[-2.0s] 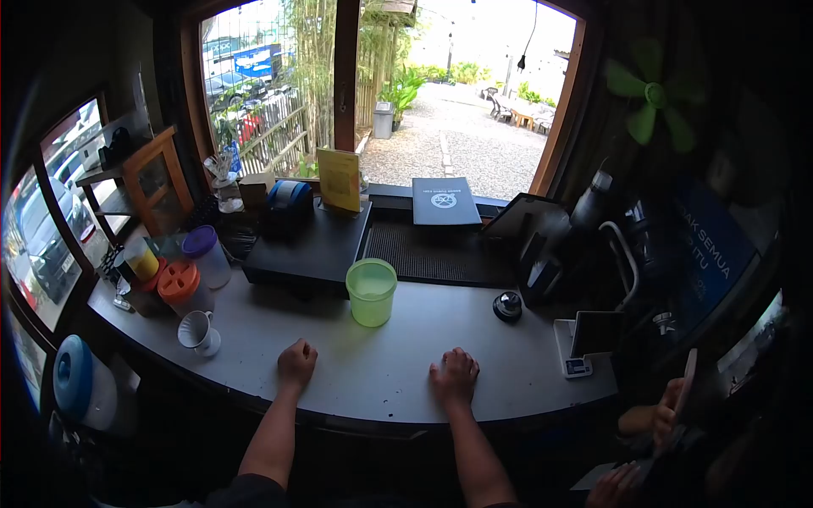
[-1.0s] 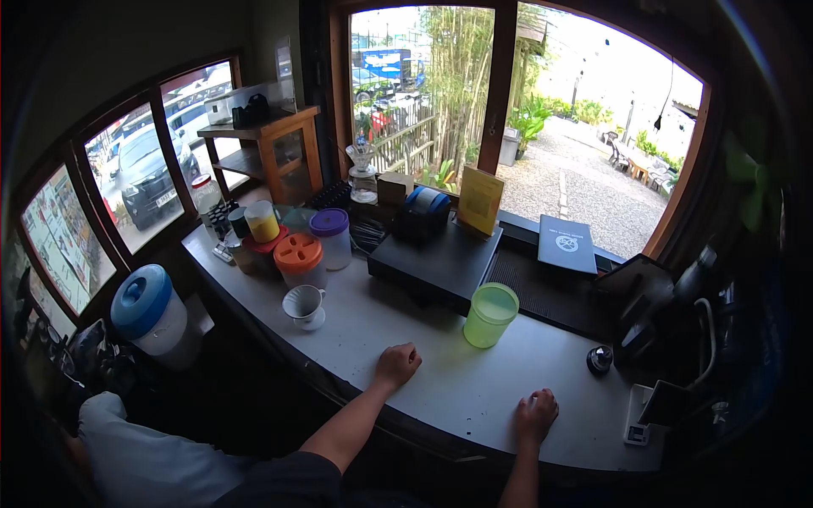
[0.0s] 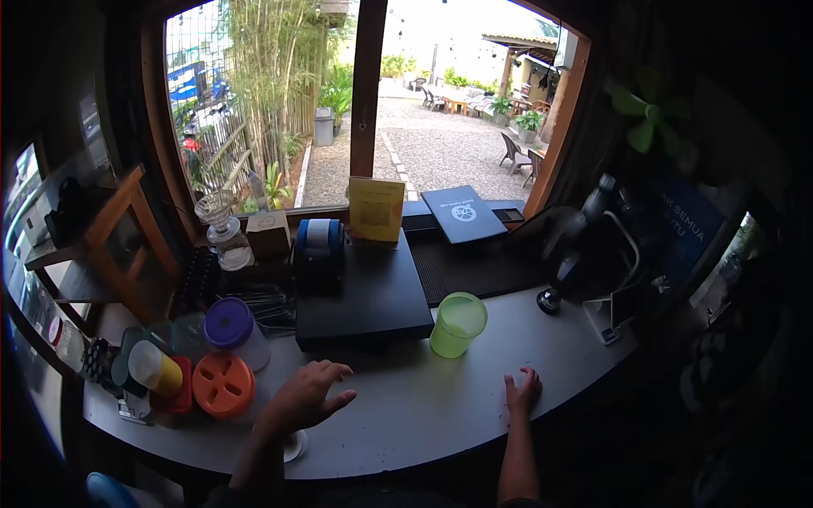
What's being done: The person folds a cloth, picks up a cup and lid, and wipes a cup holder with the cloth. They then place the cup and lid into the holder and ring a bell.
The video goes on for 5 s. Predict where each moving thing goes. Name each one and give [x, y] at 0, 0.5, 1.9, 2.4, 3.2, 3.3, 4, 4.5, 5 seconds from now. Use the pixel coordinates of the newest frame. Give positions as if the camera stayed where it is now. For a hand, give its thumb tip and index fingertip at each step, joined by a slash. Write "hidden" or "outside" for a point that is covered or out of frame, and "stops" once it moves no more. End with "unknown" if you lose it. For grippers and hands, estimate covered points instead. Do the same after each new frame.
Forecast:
dark grey cloth: hidden hidden hidden hidden [673, 502] [673, 502] [711, 441] [693, 409] [666, 380]
left hand: [356, 398]/[349, 377] [391, 424]/[389, 412] [471, 388]/[471, 388] [643, 393]/[644, 390] [671, 470]/[668, 471] [673, 470]/[670, 470] [715, 443]/[710, 447] [702, 405]/[699, 402] [671, 373]/[670, 362]
right hand: [508, 378]/[524, 372] [437, 353]/[477, 327] [564, 378]/[558, 382] [585, 482]/[579, 486] [677, 492]/[677, 496] [675, 498]/[676, 502] [718, 440]/[714, 442] [691, 414]/[683, 418] [660, 381]/[650, 387]

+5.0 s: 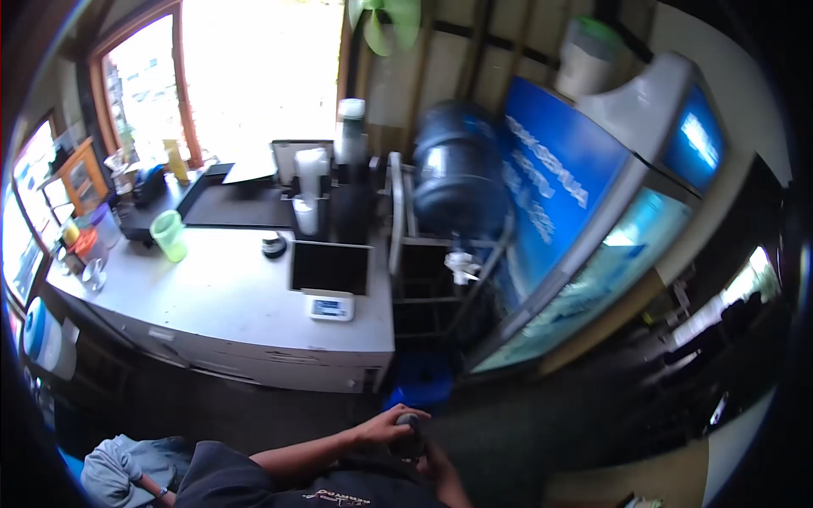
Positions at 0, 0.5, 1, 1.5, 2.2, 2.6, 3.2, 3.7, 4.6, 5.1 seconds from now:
dark grey cloth: [408, 434] [271, 352] [212, 295] [173, 283] [98, 230] [114, 278] [126, 272] [131, 273] [139, 289] [135, 277]
left hand: [410, 429]/[425, 411] [246, 329]/[263, 325] [198, 279]/[199, 288] [162, 310]/[165, 299] [89, 243]/[91, 244] [107, 288]/[110, 286] [111, 282]/[108, 274] [126, 309]/[125, 290] [128, 325]/[128, 307] [118, 300]/[120, 295]
right hand: [420, 433]/[407, 431] [289, 343]/[290, 339] [219, 279]/[223, 283] [179, 297]/[184, 295] [119, 238]/[122, 233] [138, 264]/[139, 262] [122, 285]/[127, 268] [130, 302]/[128, 287] [156, 310]/[152, 301] [147, 284]/[145, 279]

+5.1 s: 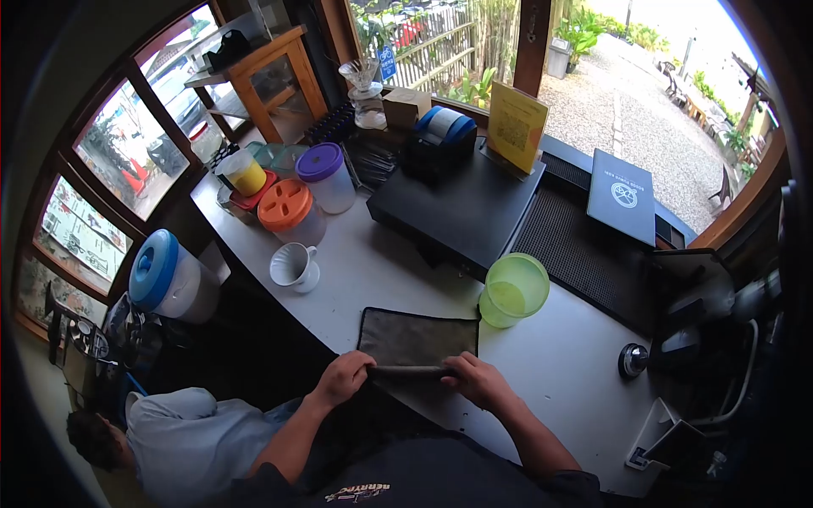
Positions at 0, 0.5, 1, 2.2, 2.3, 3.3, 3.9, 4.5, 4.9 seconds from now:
dark grey cloth: [417, 344] [419, 342] [414, 340] [430, 335] [447, 350] [431, 332] [453, 342] [529, 364] [529, 364]
white coffee dripper: [293, 267] [293, 267] [293, 267] [293, 267] [293, 267] [293, 265] [341, 260] [348, 258] [348, 258]
left hand: [366, 369]/[371, 362] [380, 340]/[386, 313] [378, 303]/[383, 294] [357, 292]/[361, 277] [346, 264]/[350, 249] [295, 292]/[273, 246] [336, 287]/[320, 242] [326, 280]/[303, 262] [540, 411]/[556, 393]
right hand: [451, 380]/[448, 366] [460, 331]/[462, 322] [467, 338]/[479, 332] [423, 340]/[429, 339] [445, 359]/[475, 359] [442, 326]/[439, 325] [461, 349]/[471, 340] [520, 382]/[555, 373] [745, 337]/[762, 344]

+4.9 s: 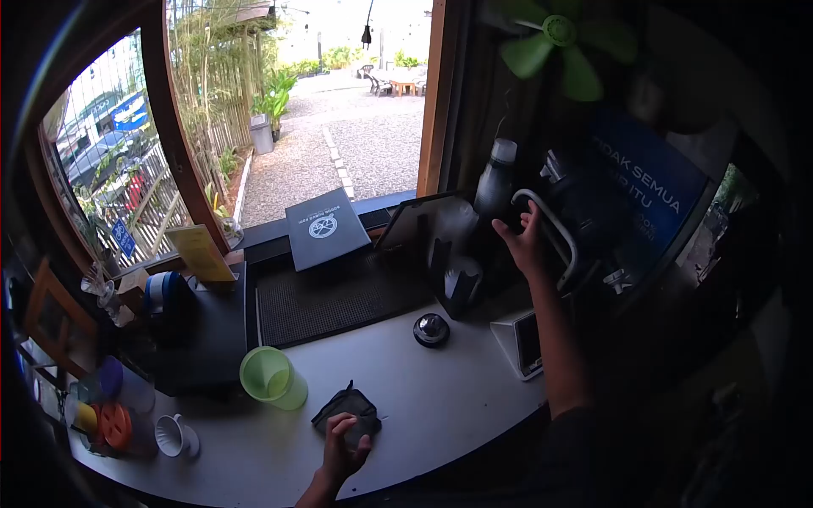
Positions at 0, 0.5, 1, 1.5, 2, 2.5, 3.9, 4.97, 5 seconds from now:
stack of clear printed plastic cups: [495, 178] [493, 169] [495, 164] [506, 161] [392, 411] [373, 376] [364, 381] [396, 406] [396, 409]
short stack of clear printed plastic cups: hidden hidden hidden hidden [497, 188] [499, 183] [500, 174] [444, 366] [440, 370]
left hand: [367, 437]/[353, 420] [392, 418]/[385, 408] [389, 407]/[381, 399] [397, 347]/[380, 331] [361, 410]/[377, 404] [348, 382]/[366, 374] [347, 379]/[359, 372] [367, 402]/[382, 396] [368, 404]/[382, 397]
right hand: [493, 223]/[529, 202] [483, 198]/[487, 180] [489, 191]/[499, 163] [487, 209]/[490, 170] [418, 435]/[401, 384] [492, 194]/[511, 177] [501, 183]/[496, 174] [445, 401]/[417, 360] [445, 405]/[415, 366]

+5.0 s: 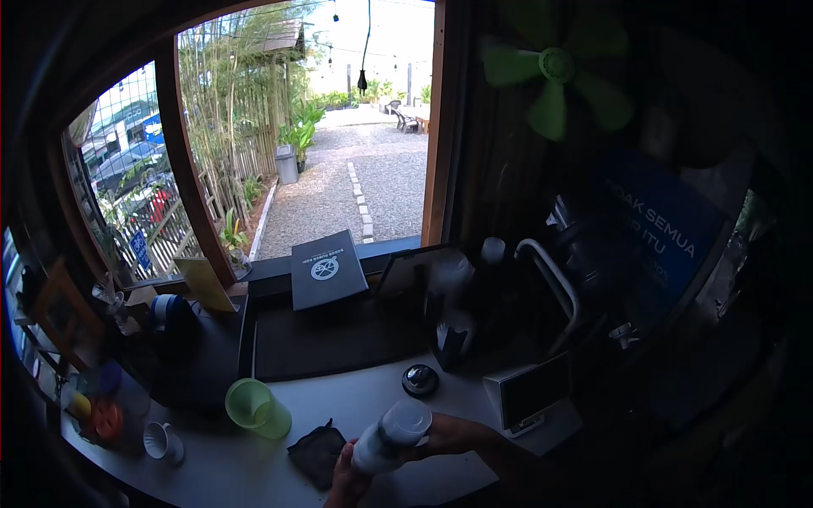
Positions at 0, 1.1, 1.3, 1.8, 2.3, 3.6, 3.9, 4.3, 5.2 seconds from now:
stack of clear printed plastic cups: [371, 453] [404, 420] stops
short stack of clear printed plastic cups: [399, 429] [409, 402] stops
stack of translucent plastic lids: [455, 333] [455, 333] [455, 333] [455, 333] [458, 322] [459, 314] [414, 292] [348, 354] [364, 377]
left hand: [345, 445]/[361, 440] [363, 392]/[363, 379] [410, 346]/[411, 341] [428, 328]/[438, 341] [442, 325]/[444, 343] [459, 308]/[428, 312] [398, 292]/[407, 286] [335, 356]/[336, 343] [355, 380]/[352, 367]
right hand: [402, 462]/[382, 419] [457, 389]/[451, 383] [473, 365]/[467, 362] [478, 346]/[473, 349] [461, 345]/[467, 340] [470, 348]/[478, 334] [460, 356]/[470, 340] [447, 361]/[456, 341] [442, 360]/[450, 346]

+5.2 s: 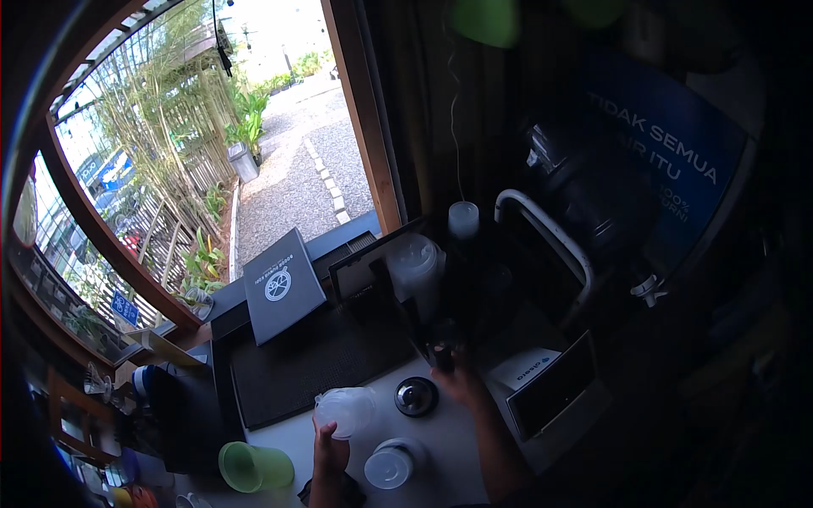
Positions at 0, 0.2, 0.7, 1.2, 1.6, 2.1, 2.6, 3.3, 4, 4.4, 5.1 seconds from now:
stack of translucent plastic lids: [346, 413] [344, 418] [349, 417] [344, 421] [348, 421] [348, 423] [352, 423] [345, 430] [337, 455] [333, 477] [329, 492]
left hand: [331, 425]/[330, 402] [329, 430]/[329, 407] [335, 430]/[332, 406] [333, 434]/[328, 410] [336, 434]/[333, 409] [334, 438]/[336, 414] [338, 438]/[341, 414] [332, 445]/[333, 420] [326, 475]/[323, 445] [321, 498]/[318, 469] outside/[313, 483]
right hand: [431, 370]/[439, 348] [429, 369]/[436, 346] [428, 373]/[438, 344] [427, 369]/[440, 343] [431, 369]/[439, 347] [425, 369]/[432, 358] [426, 368]/[435, 341] [422, 369]/[433, 355] [428, 373]/[434, 358] [425, 367]/[437, 350] [428, 353]/[439, 343]

